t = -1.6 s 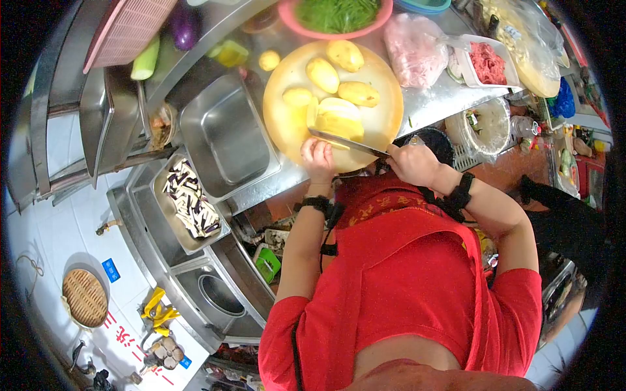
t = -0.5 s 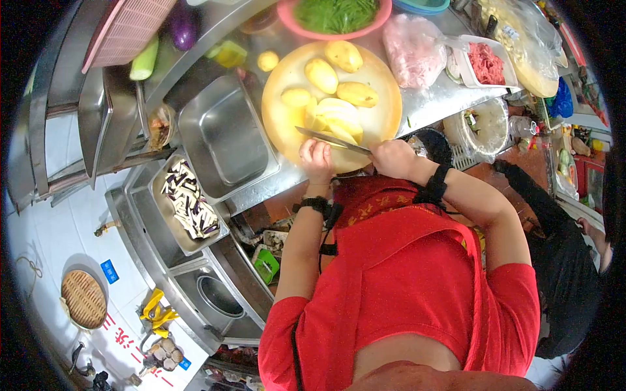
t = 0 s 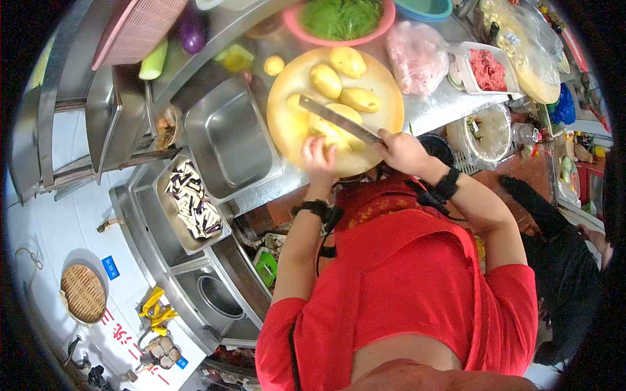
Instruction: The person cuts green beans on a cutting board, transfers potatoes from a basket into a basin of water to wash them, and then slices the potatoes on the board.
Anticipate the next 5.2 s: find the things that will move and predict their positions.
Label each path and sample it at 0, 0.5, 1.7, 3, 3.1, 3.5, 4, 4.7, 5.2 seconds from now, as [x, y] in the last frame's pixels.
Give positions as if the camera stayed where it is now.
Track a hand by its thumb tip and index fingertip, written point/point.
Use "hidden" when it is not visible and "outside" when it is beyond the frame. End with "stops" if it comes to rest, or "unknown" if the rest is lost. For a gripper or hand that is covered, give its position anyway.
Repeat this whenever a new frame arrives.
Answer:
steel cleaver: [341, 121] [392, 126] [384, 125] [361, 118] [356, 118] [356, 118] [369, 129] [362, 118] [359, 121]
left hand: [330, 145]/[321, 139] [316, 120]/[304, 118] [361, 147]/[346, 123] [351, 149]/[345, 128] [359, 152]/[347, 127] [340, 133]/[320, 117] [348, 138]/[348, 133] [359, 140]/[333, 112] [346, 143]/[343, 132]
right hand: [379, 147]/[383, 140] [425, 149]/[430, 143] [405, 142]/[408, 140] [398, 139]/[396, 132] [395, 140]/[394, 132] [394, 139]/[393, 129] [409, 149]/[405, 133] [398, 144]/[398, 135] [396, 146]/[399, 142]

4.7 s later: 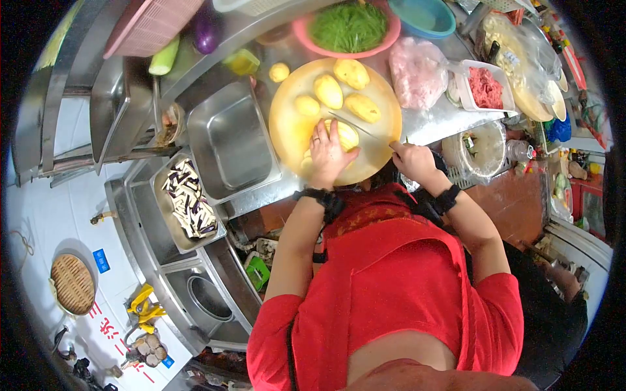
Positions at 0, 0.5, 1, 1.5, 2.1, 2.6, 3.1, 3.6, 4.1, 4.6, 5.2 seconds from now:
steel cleaver: [362, 129] [359, 132] [354, 130] [352, 132] stops
left hand: [357, 151]/[334, 122] [345, 152]/[343, 142] [343, 151]/[343, 141] [344, 151]/[343, 139] [343, 152]/[343, 141] [343, 151]/[343, 140] [343, 152]/[342, 141] [344, 155]/[341, 143] stops
right hand: [395, 156]/[395, 148] [392, 158]/[395, 154] [389, 154]/[390, 150] [388, 155]/[389, 151] [388, 157]/[390, 153] [390, 154]/[392, 150] [389, 155]/[392, 152] stops

